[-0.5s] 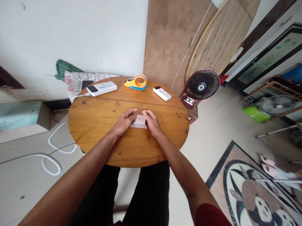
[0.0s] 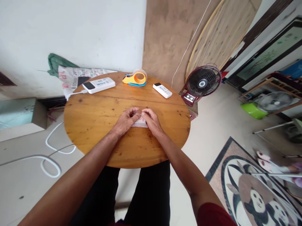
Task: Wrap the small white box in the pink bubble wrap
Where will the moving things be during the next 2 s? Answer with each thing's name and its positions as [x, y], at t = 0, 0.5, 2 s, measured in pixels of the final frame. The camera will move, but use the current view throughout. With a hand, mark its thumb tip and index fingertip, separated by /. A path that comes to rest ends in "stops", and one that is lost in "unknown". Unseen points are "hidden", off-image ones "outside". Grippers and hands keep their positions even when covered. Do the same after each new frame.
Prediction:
left hand: [142, 115]/[140, 110] [139, 112]/[137, 108] [127, 110]/[128, 109]
right hand: [143, 113]/[142, 113] [149, 109]/[146, 110] [153, 110]/[147, 110]

